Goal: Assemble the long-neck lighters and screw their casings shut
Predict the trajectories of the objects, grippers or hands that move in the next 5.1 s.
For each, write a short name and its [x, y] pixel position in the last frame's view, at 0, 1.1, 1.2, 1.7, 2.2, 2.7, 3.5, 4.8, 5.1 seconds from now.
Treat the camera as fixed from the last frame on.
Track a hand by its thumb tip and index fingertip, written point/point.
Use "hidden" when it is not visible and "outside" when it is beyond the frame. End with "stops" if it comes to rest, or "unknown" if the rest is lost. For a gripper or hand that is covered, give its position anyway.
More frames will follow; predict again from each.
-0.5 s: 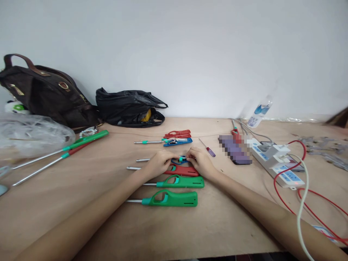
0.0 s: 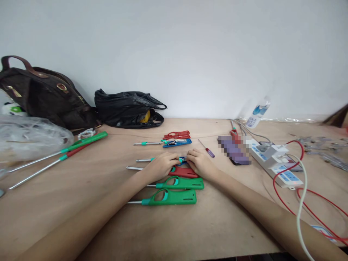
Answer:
blue long-neck lighter: [181, 162] [176, 160] [177, 160] [176, 160] [176, 160] [176, 160] [177, 160] [174, 160] [174, 160]
left hand: [172, 163]/[181, 165] [169, 164]/[180, 165] [169, 164]/[180, 165] [167, 165]/[179, 165] [169, 163]/[180, 164] [171, 156]/[176, 158] [175, 158]/[176, 158] [167, 155]/[170, 156] [167, 157]/[170, 159]
right hand: [187, 160]/[186, 164] [184, 159]/[181, 161] [183, 159]/[181, 160] [182, 159]/[182, 160] [183, 158]/[182, 160] [183, 158]/[183, 159] [183, 158]/[183, 157] [181, 161]/[181, 163] [181, 161]/[181, 163]

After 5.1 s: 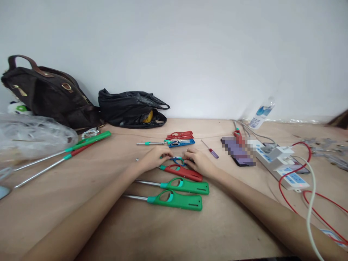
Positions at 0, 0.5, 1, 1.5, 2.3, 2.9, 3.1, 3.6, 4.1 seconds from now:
left hand: [171, 157]/[174, 159] [171, 157]/[170, 162] [171, 162]/[169, 165] [171, 162]/[171, 168] [173, 162]/[174, 168] [171, 162]/[170, 167] stops
right hand: [185, 161]/[185, 163] [185, 160]/[185, 163] [184, 163]/[183, 162] [185, 163]/[183, 161] [189, 163]/[186, 165] [195, 161]/[191, 165] [196, 156]/[192, 155] [185, 144]/[185, 144] [186, 138]/[188, 140]

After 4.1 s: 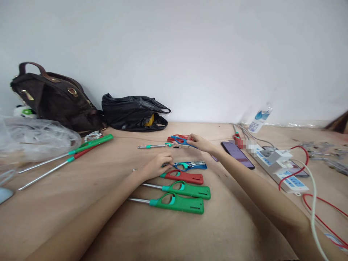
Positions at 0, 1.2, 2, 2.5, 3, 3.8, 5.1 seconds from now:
blue long-neck lighter: [183, 166] [182, 167] [182, 167] [181, 164] [181, 161] [186, 162] [177, 159]
blue casing half: [182, 141] [186, 164] [187, 165] [186, 163] [184, 161] hidden hidden
left hand: [172, 166]/[172, 168] [170, 165]/[175, 164] [173, 165]/[173, 167] [171, 162]/[175, 161] [170, 160]/[174, 161] [164, 163]/[168, 153] [172, 157]/[173, 156]
right hand: [187, 141]/[189, 143] [192, 166]/[186, 161] [191, 168]/[188, 163] [193, 169]/[190, 163] [192, 165]/[191, 162] [185, 165]/[190, 163] [182, 165]/[183, 160]

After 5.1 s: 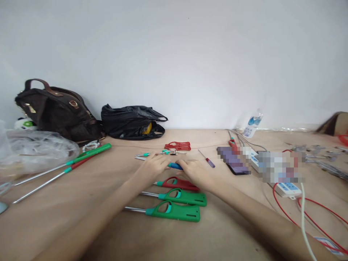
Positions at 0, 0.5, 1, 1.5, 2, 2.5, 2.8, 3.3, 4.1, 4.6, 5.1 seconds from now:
small purple-handled screwdriver: [208, 160] [208, 160] [208, 160] [208, 160] [208, 160] [208, 160] [204, 154] [197, 144] [193, 152] [190, 153] [189, 154]
left hand: [168, 164]/[170, 163] [176, 170]/[183, 165] [172, 173]/[182, 169] [177, 174]/[182, 169] stops
right hand: [179, 172]/[180, 168] [188, 167]/[186, 163] [216, 179]/[216, 182] [186, 164]/[188, 168] [183, 167]/[185, 170] [183, 169]/[185, 169] [199, 154]/[204, 155] [199, 139]/[200, 140] [193, 148]/[194, 149] [187, 151]/[189, 149] [185, 151]/[188, 150]

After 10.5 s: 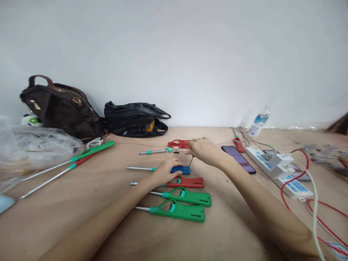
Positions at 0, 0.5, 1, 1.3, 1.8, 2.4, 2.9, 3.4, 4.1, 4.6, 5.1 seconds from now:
small purple-handled screwdriver: [193, 156] [190, 159] [191, 158] [192, 157] [191, 157] [190, 158] [190, 158] [189, 158] [195, 154] [205, 142] [215, 160]
green long-neck lighter: [177, 211] [177, 211] [177, 211] [177, 211] [177, 211] [177, 211] [177, 211] [177, 211] [177, 211] [177, 211] [184, 205]
left hand: [182, 172]/[186, 168] [181, 173]/[185, 168] [181, 172]/[185, 168] [182, 172]/[186, 168] [181, 173]/[185, 168] [182, 172]/[186, 168] [181, 173]/[186, 168] [181, 173]/[185, 168] [182, 171]/[186, 167] [184, 175]/[188, 167] [197, 228]/[205, 187]
right hand: [189, 150]/[192, 150] [188, 153]/[186, 149] [190, 154]/[191, 151] [191, 154]/[189, 151] [187, 152]/[192, 150] [191, 156]/[189, 153] [192, 155]/[188, 155] [185, 152]/[189, 151] [189, 149]/[198, 152] [206, 139]/[209, 138] [213, 161]/[214, 158]

